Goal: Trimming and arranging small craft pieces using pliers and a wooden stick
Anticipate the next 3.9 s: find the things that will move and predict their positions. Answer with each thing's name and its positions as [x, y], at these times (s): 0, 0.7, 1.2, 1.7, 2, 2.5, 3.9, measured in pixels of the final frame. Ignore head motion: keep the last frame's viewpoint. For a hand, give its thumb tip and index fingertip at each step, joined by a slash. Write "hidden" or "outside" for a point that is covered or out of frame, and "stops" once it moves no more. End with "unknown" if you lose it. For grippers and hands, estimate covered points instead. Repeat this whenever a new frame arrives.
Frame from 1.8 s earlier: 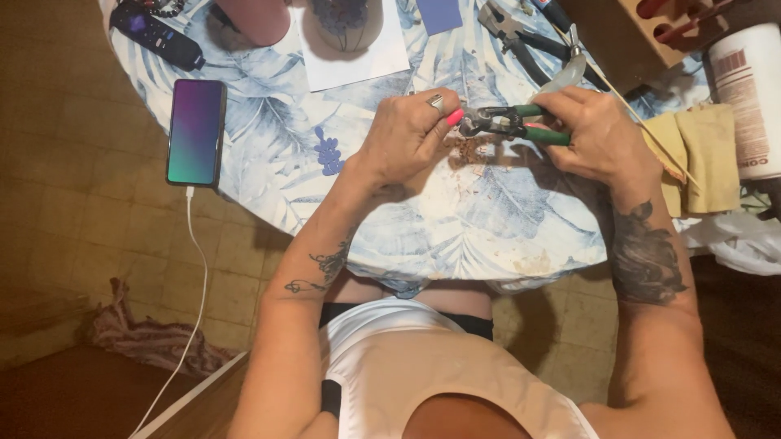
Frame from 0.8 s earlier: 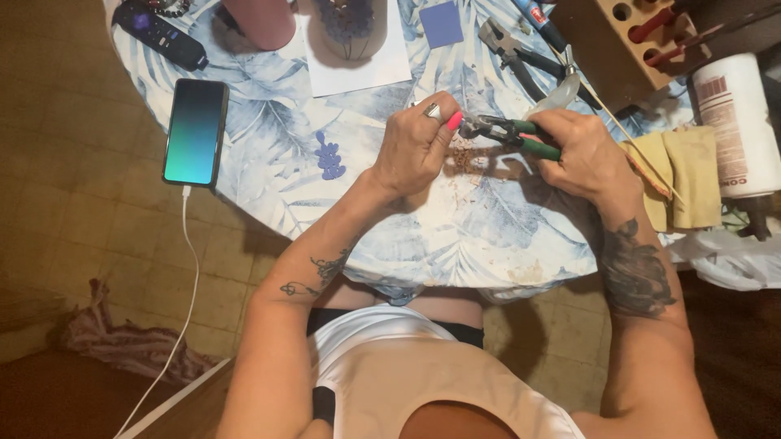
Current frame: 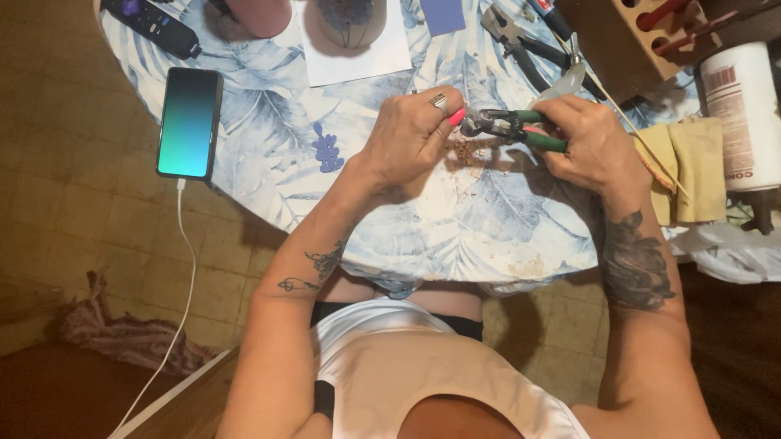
left hand: [454, 115]/[456, 126] [453, 114]/[438, 130] [453, 118]/[441, 131] [457, 114]/[438, 139] [460, 115]/[442, 134] [459, 122]/[435, 138] [457, 110]/[444, 128]
right hand: [530, 133]/[531, 115] [538, 136]/[529, 111] [544, 140]/[532, 118] [539, 135]/[536, 123] [535, 136]/[530, 118] [546, 147]/[533, 120] [540, 140]/[527, 112]

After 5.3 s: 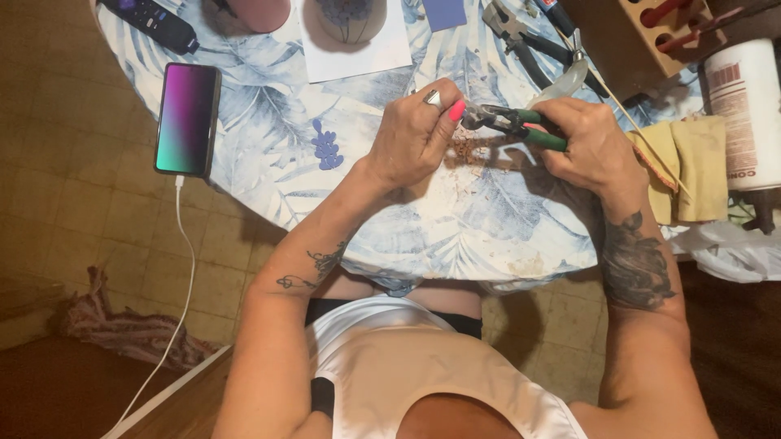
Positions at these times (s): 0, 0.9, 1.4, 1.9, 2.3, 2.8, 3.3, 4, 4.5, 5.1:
green-handled tile nippers: [511, 122] [512, 125] [509, 125] [507, 126] [507, 127] [508, 129] [587, 155] [498, 189] [486, 180] [479, 181]
left hand: [458, 104]/[450, 122] [456, 108]/[450, 122] [456, 109]/[441, 126] [456, 111]/[443, 125] [455, 112]/[441, 130] [455, 113]/[444, 130] [458, 130]/[458, 158] [408, 173]/[424, 195] [393, 191]/[419, 191] [398, 201]/[412, 209]
right hand: [540, 139]/[530, 118] [541, 140]/[542, 128] [536, 136]/[526, 114] [539, 142]/[529, 114] [540, 145]/[527, 116] [540, 143]/[545, 134] [486, 166]/[514, 153] [422, 185]/[450, 175] [419, 185]/[443, 169] [422, 196]/[441, 176]

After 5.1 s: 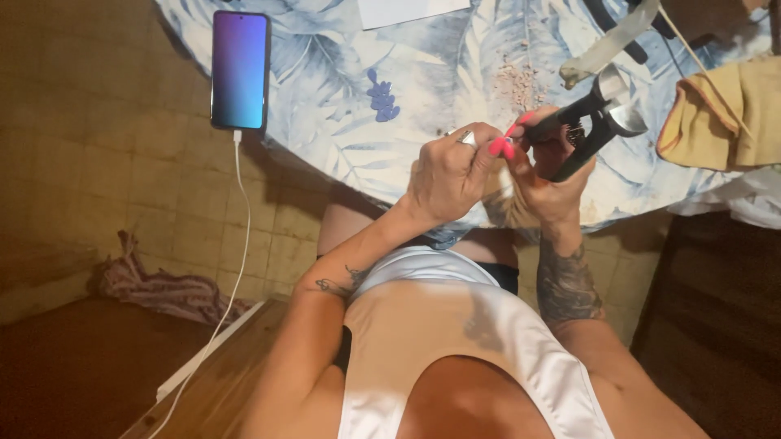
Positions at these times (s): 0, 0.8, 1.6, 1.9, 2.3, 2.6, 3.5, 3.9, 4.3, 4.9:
green-handled tile nippers: [583, 122] [531, 135] [537, 138] [533, 128] [523, 122] stops
small blue tile piece: [505, 139] hidden [475, 146] [471, 154] [471, 159] [472, 155] [475, 141] stops
left hand: [497, 145]/[502, 154] [495, 145]/[491, 158] [475, 148]/[474, 138] [470, 156]/[466, 149] [464, 165]/[465, 158] [466, 168]/[468, 161] [467, 136]/[472, 141] [469, 138]/[476, 141] [460, 146]/[484, 135] [462, 145]/[483, 138]
right hand: [500, 143]/[523, 122] [490, 149]/[504, 131] [520, 171]/[575, 123] [514, 167]/[574, 118] [487, 174]/[482, 164] [473, 178]/[464, 162] [484, 148]/[478, 121] [468, 135]/[468, 132] [477, 141]/[479, 140] [472, 147]/[487, 128]

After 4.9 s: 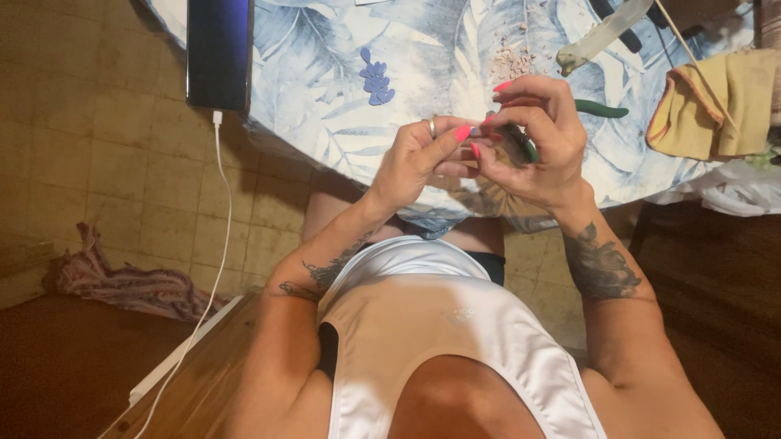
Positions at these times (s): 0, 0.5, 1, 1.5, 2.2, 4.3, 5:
small blue tile piece: [475, 130] [471, 125] [390, 62] [345, 53] [345, 52] hidden [337, 29]
long thin wooden stick: [693, 59] [693, 59] [693, 59] [693, 59] [693, 59] hidden [540, 128]
left hand: [463, 134]/[482, 127] [460, 130]/[483, 127] [313, 91]/[325, 72] [317, 83]/[312, 44] [319, 75]/[320, 53] [337, 66]/[331, 46] [339, 67]/[333, 41]
right hand: [476, 136]/[492, 116] [476, 126]/[484, 119] [390, 57]/[397, 46] [349, 55]/[346, 44] [350, 53]/[344, 44] [755, 120]/[728, 132] [405, 43]/[409, 49]

